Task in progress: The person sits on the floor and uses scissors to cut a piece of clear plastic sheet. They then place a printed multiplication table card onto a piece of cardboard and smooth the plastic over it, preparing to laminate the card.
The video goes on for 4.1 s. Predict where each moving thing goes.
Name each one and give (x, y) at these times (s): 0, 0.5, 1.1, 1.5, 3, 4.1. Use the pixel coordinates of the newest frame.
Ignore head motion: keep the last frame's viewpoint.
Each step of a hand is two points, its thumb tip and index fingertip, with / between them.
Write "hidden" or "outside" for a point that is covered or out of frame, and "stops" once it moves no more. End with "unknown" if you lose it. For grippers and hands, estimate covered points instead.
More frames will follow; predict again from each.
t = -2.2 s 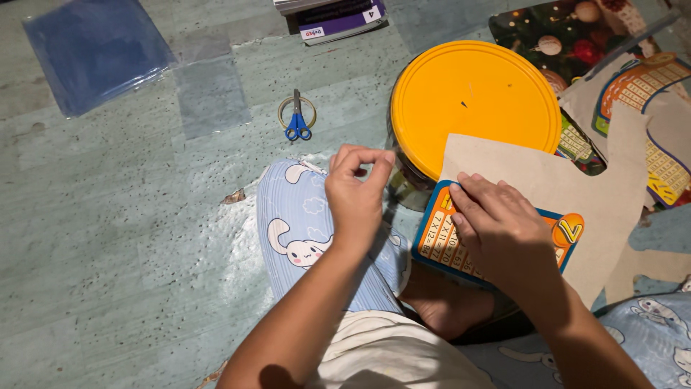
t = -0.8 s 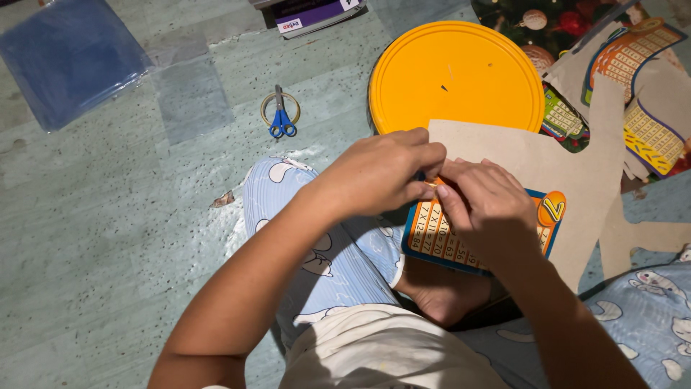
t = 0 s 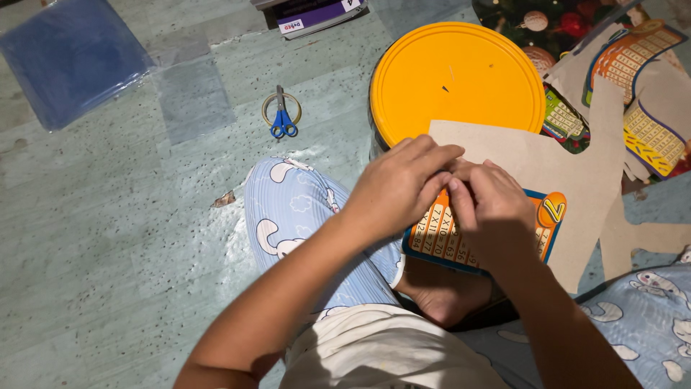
left hand: (446, 180)/(455, 153) (446, 170)/(444, 141) (432, 163)/(439, 156) (412, 182)/(409, 156) (411, 182)/(400, 154) (411, 182)/(398, 153)
right hand: (450, 180)/(455, 176) (451, 179)/(455, 174) (455, 178)/(455, 172) (452, 183)/(456, 179) (445, 196)/(437, 176) (440, 196)/(431, 175)

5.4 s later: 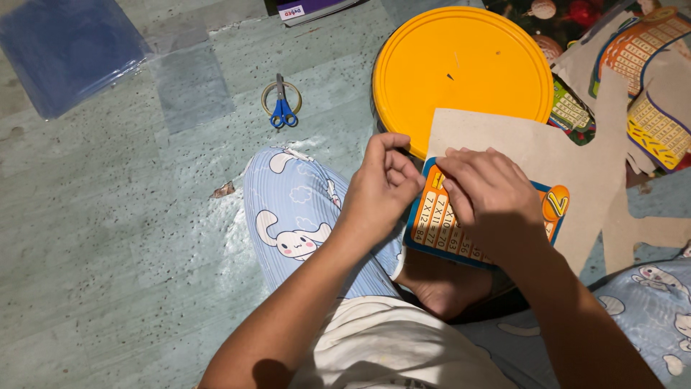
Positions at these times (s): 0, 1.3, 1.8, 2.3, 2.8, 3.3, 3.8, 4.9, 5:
orange 7 times table card: (486, 215) (474, 209) (462, 203) (488, 188) (502, 180) (509, 189) (517, 192) stops
large beige cardboard sheet: (531, 178) (547, 179) (542, 163) (544, 125) (536, 140) (534, 149) stops
left hand: (419, 179)/(405, 141) (402, 178)/(381, 126) (405, 205)/(382, 137) (440, 202)/(380, 141) (427, 198)/(360, 145) (435, 212)/(371, 155) (417, 196)/(389, 158) (426, 189)/(421, 192) (426, 188)/(422, 191)
right hand: (447, 184)/(445, 162) (437, 175)/(427, 147) (457, 171)/(460, 158) (470, 138)/(468, 128) (446, 250)/(445, 248) (454, 210)/(450, 186) (458, 219)/(460, 193) (445, 227)/(451, 208) (446, 228)/(452, 209)

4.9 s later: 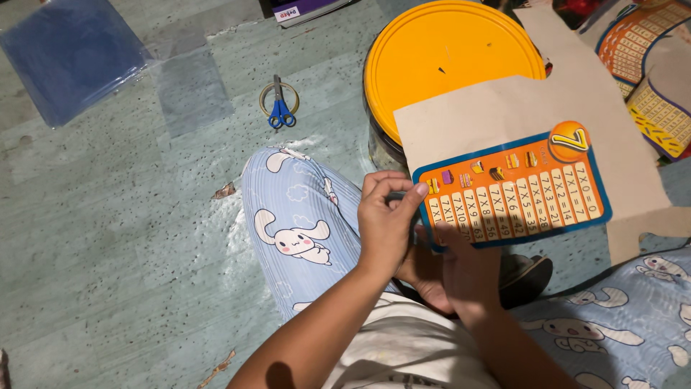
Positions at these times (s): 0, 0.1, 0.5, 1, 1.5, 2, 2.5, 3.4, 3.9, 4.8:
left hand: (421, 188)/(416, 191) (420, 186)/(417, 189) (420, 185)/(424, 187) (429, 190)/(430, 194) (428, 191)/(426, 197) (416, 188)/(412, 181) (399, 188)/(368, 153) (416, 183)/(376, 150) (416, 179)/(382, 149) (414, 176)/(395, 156)
right hand: (441, 225)/(447, 205) (442, 226)/(448, 206) (458, 226)/(449, 202) (451, 221)/(455, 196) (483, 214)/(456, 196) (437, 221)/(441, 205) (438, 221)/(445, 206) (433, 223)/(442, 203) stops

